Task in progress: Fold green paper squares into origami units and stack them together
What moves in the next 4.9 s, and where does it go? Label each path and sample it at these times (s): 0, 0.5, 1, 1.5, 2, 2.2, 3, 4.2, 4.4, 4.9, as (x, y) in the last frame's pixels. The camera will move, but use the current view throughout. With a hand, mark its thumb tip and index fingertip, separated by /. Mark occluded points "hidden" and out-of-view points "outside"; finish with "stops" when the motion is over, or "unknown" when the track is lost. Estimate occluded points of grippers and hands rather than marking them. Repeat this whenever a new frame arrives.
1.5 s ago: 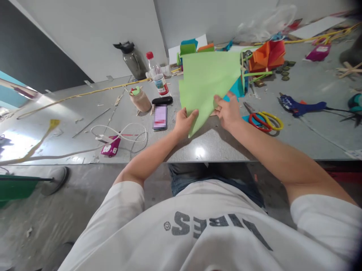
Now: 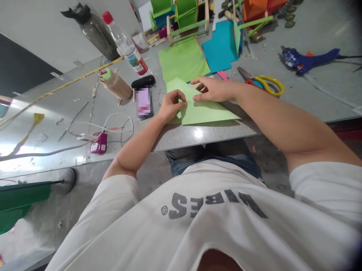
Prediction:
light green paper sheet: (199, 108) (199, 112) (199, 119) (199, 119) (202, 120) (196, 119) (195, 116) (193, 118) stops
left hand: (187, 105)/(182, 102) (190, 113)/(187, 107) (191, 116)/(190, 110) (193, 119)/(192, 101) (199, 128)/(197, 108) (194, 128)/(191, 109) (190, 132)/(191, 111) (190, 132)/(188, 106) (189, 133)/(188, 105) (191, 132)/(184, 107)
right hand: (190, 105)/(189, 87) (196, 109)/(192, 96) (196, 112)/(190, 98) (210, 130)/(191, 105) (216, 131)/(194, 109) (215, 134)/(193, 112) (221, 124)/(215, 112) (220, 127)/(199, 112) (220, 127)/(200, 112) (220, 126)/(203, 116)

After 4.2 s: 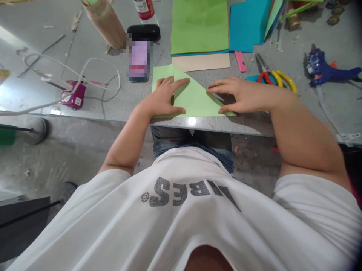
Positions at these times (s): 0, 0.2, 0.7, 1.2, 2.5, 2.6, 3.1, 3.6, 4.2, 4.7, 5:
light green paper sheet: (191, 98) (191, 99) (191, 97) (199, 101) (197, 99) (197, 99) (196, 97) (195, 97) (196, 98) (192, 96) (191, 98)
left hand: (184, 114)/(190, 82) (182, 114)/(190, 82) (185, 113)/(185, 83) (197, 111)/(203, 88) (196, 106)/(199, 80) (196, 106)/(199, 79) (193, 106)/(198, 79) (191, 107)/(197, 79) (190, 108)/(197, 79) (190, 100)/(194, 74) (189, 93)/(186, 66)
right hand: (216, 117)/(200, 93) (215, 116)/(201, 94) (216, 115)/(202, 99) (216, 114)/(203, 102) (215, 116)/(200, 96) (216, 116)/(202, 97) (218, 114)/(217, 103) (221, 118)/(229, 107) (215, 98)/(209, 94) (202, 113)/(194, 93) (204, 110)/(194, 94)

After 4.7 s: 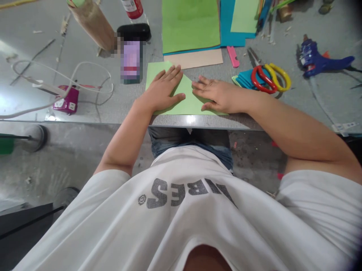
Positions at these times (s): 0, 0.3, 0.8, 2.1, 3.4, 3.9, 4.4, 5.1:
light green paper sheet: (187, 94) (185, 97) (189, 103) (187, 98) (251, 110) (217, 99) (198, 109) (189, 118)
left hand: (185, 99)/(187, 73) (184, 92)/(179, 64) (186, 91)/(180, 64) (186, 93)/(177, 65) (209, 140)/(217, 101) (195, 110)/(193, 115) (169, 115)/(172, 109) (166, 127)/(172, 125)
right hand: (197, 111)/(189, 92) (200, 108)/(189, 93) (183, 94)/(175, 76) (200, 129)/(197, 112) (202, 138)/(191, 129) (230, 111)/(302, 85) (215, 126)/(213, 126) (221, 133)/(205, 127)

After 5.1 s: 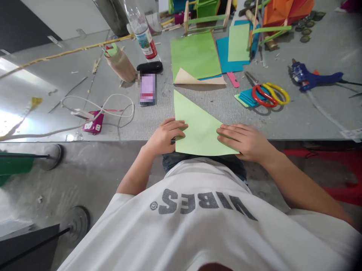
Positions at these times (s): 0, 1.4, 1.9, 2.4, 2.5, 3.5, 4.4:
light green paper sheet: (199, 132) (200, 133) (202, 120) (204, 116) (202, 118) (206, 120) (207, 123)
left hand: (178, 141)/(183, 139) (192, 118)/(194, 103) (193, 122)/(198, 102) (193, 119)/(198, 104) (187, 109)/(195, 103) (192, 121)/(196, 107) (193, 125)/(196, 109)
right hand: (230, 144)/(214, 139) (230, 145)/(215, 140) (226, 123)/(229, 127) (224, 117)/(238, 121) (225, 118)/(238, 122) (277, 60)/(274, 61) unknown

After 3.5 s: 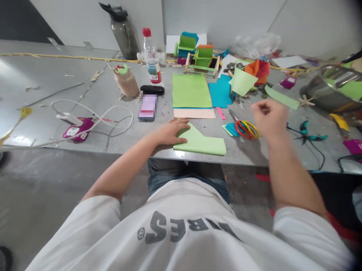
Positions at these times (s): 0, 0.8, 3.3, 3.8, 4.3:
light green paper strip: (282, 97) hidden hidden (221, 74) (225, 67)

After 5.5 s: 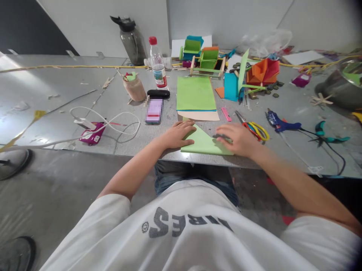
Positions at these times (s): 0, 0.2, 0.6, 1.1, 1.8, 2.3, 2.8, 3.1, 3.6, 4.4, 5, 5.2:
light green paper sheet: (204, 142) (200, 140) (198, 139) (197, 134) (201, 139) stops
left hand: (191, 142)/(195, 130) (191, 142)/(195, 130) (190, 141)/(195, 130) (197, 154)/(203, 146) (195, 154)/(201, 146) (194, 154)/(200, 145) (194, 155)/(198, 143) (194, 154)/(198, 143) (194, 155)/(198, 143) (192, 148)/(195, 142) (190, 146)/(194, 142) (188, 146)/(194, 142)
right hand: (216, 139)/(214, 136) (206, 159)/(199, 148) (203, 159)/(198, 146) (202, 158)/(198, 146) (240, 153)/(229, 145) (230, 156)/(217, 145) (223, 154)/(215, 144) (236, 151)/(229, 138) (230, 156)/(219, 147) (223, 151)/(216, 144) (223, 152)/(214, 147) (222, 153)/(213, 147)

